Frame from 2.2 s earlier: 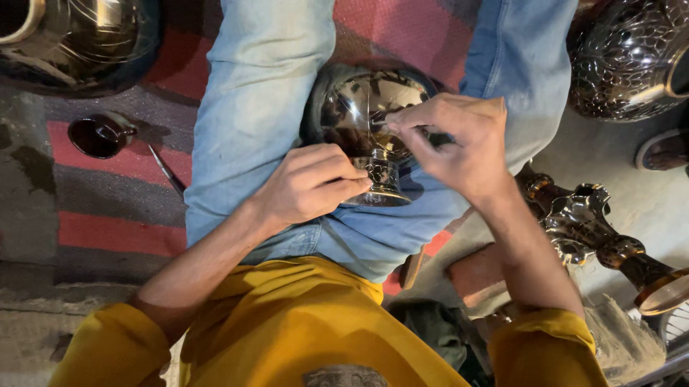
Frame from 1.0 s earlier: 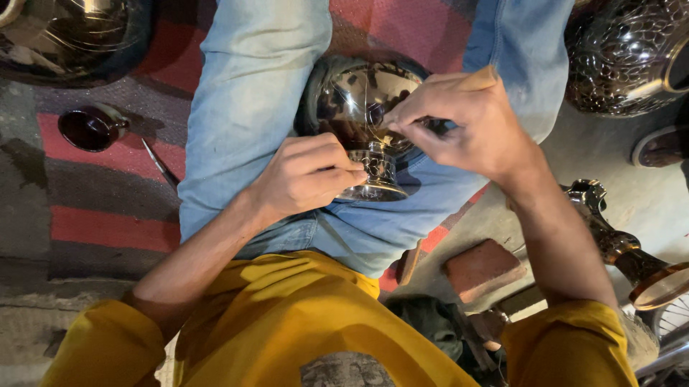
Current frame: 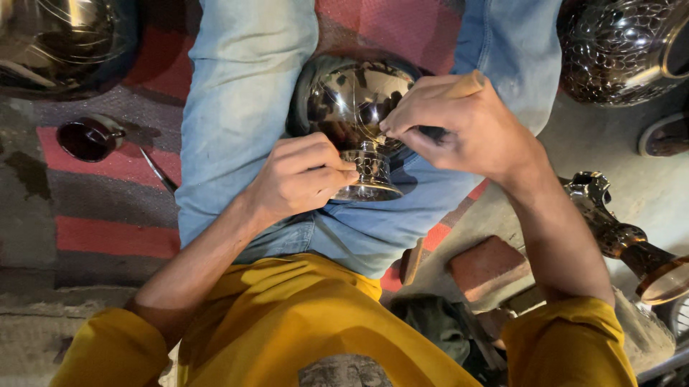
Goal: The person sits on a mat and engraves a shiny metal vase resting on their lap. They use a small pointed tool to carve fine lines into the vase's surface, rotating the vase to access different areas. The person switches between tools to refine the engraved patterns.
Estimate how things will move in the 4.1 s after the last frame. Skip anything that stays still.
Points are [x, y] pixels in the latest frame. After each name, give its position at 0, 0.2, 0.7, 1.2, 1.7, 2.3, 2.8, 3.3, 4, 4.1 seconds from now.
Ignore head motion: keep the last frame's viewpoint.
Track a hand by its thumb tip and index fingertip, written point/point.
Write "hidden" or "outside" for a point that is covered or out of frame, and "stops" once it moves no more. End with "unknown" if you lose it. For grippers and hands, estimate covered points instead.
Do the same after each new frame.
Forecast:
small round shiny metal vase: [360, 116] [347, 119] [293, 96] [291, 89] [306, 115] [330, 119] [321, 86] [301, 64] [330, 74] [331, 74]
wooden-handled engraving tool: [433, 104] [422, 110] [371, 87] [440, 66] [391, 166] [418, 170] [410, 148] [397, 130] [411, 142] [409, 143]
left hand: [349, 179]/[344, 177] [339, 180]/[333, 179] [291, 165]/[274, 168] [295, 162]/[269, 167] [312, 183]/[291, 191] [337, 184]/[319, 193] [326, 161]/[308, 168] [312, 142]/[288, 148] [333, 148]/[316, 154] [336, 146]/[318, 154]
right hand: [401, 135]/[397, 129] [387, 137]/[383, 131] [339, 121]/[329, 116] [387, 66]/[398, 55] [363, 141]/[374, 149] [389, 140]/[398, 151] [375, 119]/[387, 129] [362, 98]/[372, 109] [373, 114]/[384, 120] [370, 116]/[381, 121]

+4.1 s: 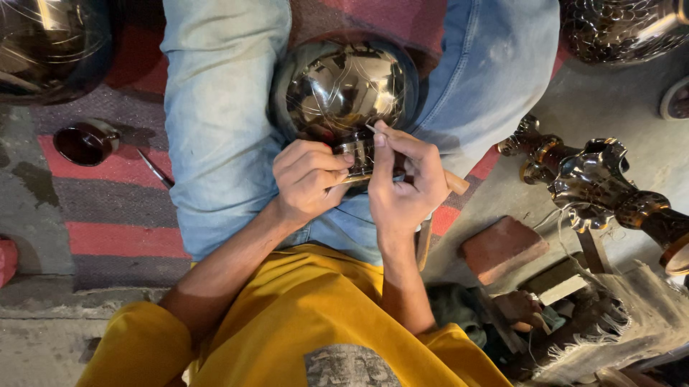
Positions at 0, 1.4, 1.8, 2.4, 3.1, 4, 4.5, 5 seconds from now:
small round shiny metal vase: [346, 103] [324, 80] [330, 101] [327, 93] [334, 100] [363, 130] [375, 144] [379, 157]
wooden-handled engraving tool: [418, 158] [433, 110] [413, 109] [412, 91] [415, 95] [440, 135] [444, 154] [447, 172]
left hand: [353, 163]/[340, 173] [367, 167]/[362, 154] [349, 187]/[342, 178] [349, 179]/[347, 170] [359, 184]/[347, 174] [386, 207]/[374, 194] [391, 216]/[381, 205] [395, 224]/[383, 215]
right hand: [383, 137]/[392, 141] [399, 97]/[413, 94] [374, 113]/[379, 110] [366, 100]/[373, 95] [370, 111]/[378, 110] [397, 145]/[400, 143] [406, 162]/[407, 161] [413, 181]/[412, 179]

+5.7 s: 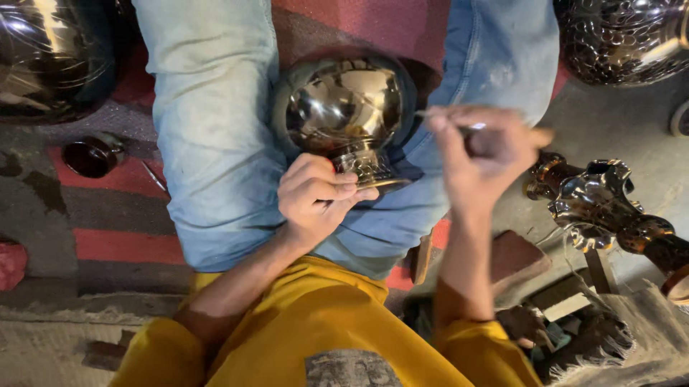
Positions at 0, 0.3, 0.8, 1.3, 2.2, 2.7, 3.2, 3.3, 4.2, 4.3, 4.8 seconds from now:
small round shiny metal vase: [347, 118] [349, 125] [347, 127] [344, 127] [345, 134] [348, 136] [351, 143] [354, 146] [354, 134] [354, 134] [351, 126]
wooden-handled engraving tool: [484, 126] [434, 162] [428, 166] [421, 169] [415, 181] [416, 186] [407, 194] [409, 194] [431, 135] [430, 132] [430, 122]
left hand: [376, 192]/[344, 186] [370, 186]/[355, 196] [363, 192]/[353, 199] [362, 188]/[349, 197] [363, 196]/[352, 200] [369, 195]/[357, 204] [371, 200]/[358, 208] [377, 204]/[361, 209] [372, 209]/[363, 195] [373, 208]/[366, 193] [372, 205]/[363, 189]
right hand: [444, 108]/[461, 111] [400, 144]/[414, 149] [397, 139]/[408, 146] [387, 146]/[397, 153] [382, 160]/[393, 164] [383, 167]/[390, 171] [373, 177]/[379, 178] [378, 178]/[384, 179] [388, 139]/[393, 136] [385, 138]/[392, 131] [389, 125]/[390, 125]

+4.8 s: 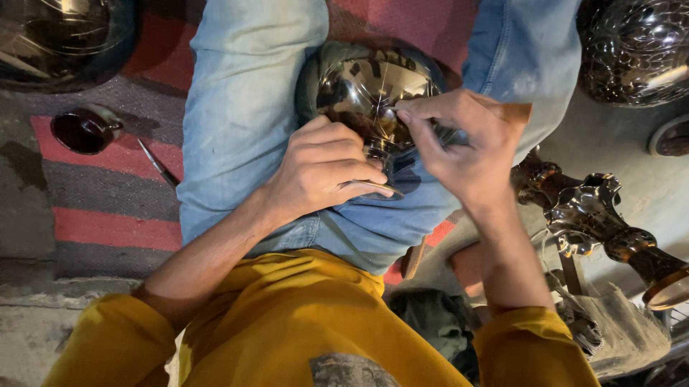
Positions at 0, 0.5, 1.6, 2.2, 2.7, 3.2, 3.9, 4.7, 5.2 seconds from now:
small round shiny metal vase: [371, 108] [372, 107] [378, 116] [380, 118] [377, 131] [382, 138] [384, 140] stops
wooden-handled engraving tool: [459, 111] [460, 106] [462, 130] [461, 140] [502, 132] [457, 179] [458, 187] [447, 192] [444, 195]
left hand: [385, 196]/[380, 178] [386, 193]/[380, 178] [387, 194]/[379, 183] [386, 193]/[380, 184] [386, 205]/[378, 193] [394, 205]/[376, 202] [398, 211]/[382, 204] [382, 228]/[381, 201] [384, 229]/[381, 203]
right hand: [413, 111]/[415, 110] [415, 115]/[416, 118] [413, 140]/[418, 138] [418, 151]/[421, 151] [456, 126]/[468, 126] [430, 158]/[442, 163] [434, 161]/[444, 167] [423, 167]/[432, 174] [416, 174]/[424, 179]

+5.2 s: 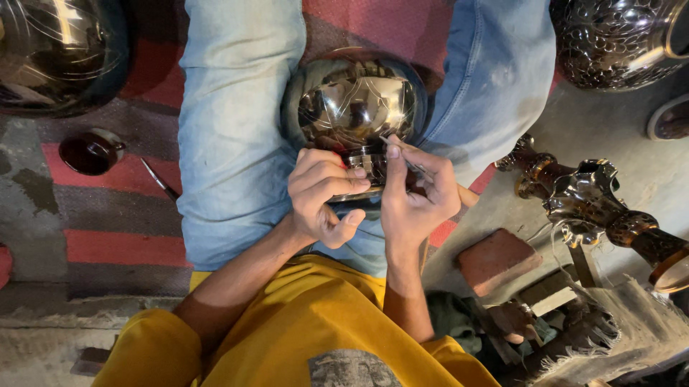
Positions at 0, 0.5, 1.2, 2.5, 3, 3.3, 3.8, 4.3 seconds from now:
small round shiny metal vase: [354, 118] [357, 120] [357, 121] [337, 113] [332, 108] [334, 107] [336, 106] [341, 106]
wooden-handled engraving tool: [428, 170] [426, 173] [423, 168] [421, 115] [420, 103] [420, 104] [424, 110] [426, 118]
left hand: [365, 210]/[361, 183] [368, 207]/[363, 185] [377, 192]/[379, 181] [353, 197]/[347, 180] [350, 192]/[341, 175] [353, 190]/[343, 175] stops
right hand: [397, 149]/[405, 154] [389, 155]/[399, 158] [387, 154]/[395, 156] [377, 114]/[382, 113] [369, 109]/[375, 106] [371, 116]/[379, 114] [379, 120]/[377, 116] [385, 129]/[384, 128]

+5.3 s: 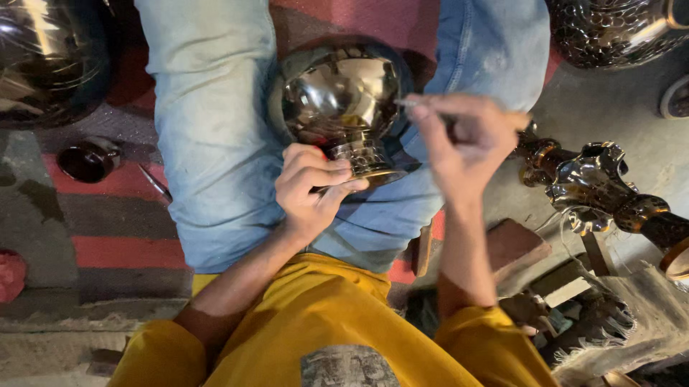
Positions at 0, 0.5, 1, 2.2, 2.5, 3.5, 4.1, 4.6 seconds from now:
small round shiny metal vase: [343, 108] [346, 109] [345, 109] [346, 112] [346, 112] [343, 118] [340, 122] [336, 118]
wooden-handled engraving tool: [463, 112] [431, 143] [431, 147] [413, 162] [407, 166] [403, 177] [457, 166] [415, 122]
left hand: [367, 180]/[341, 176] [353, 170]/[342, 179] [358, 170]/[343, 179] [359, 171]/[343, 180] [358, 172]/[341, 182] [352, 174]/[340, 183] [382, 184]/[384, 179] [359, 200]/[344, 190]
right hand: [423, 106]/[435, 104] [395, 122]/[408, 129] [395, 122]/[405, 129] [378, 141]/[385, 144] [372, 144]/[378, 147] [370, 152]/[377, 156] [431, 144]/[439, 146] [371, 125]/[377, 121]

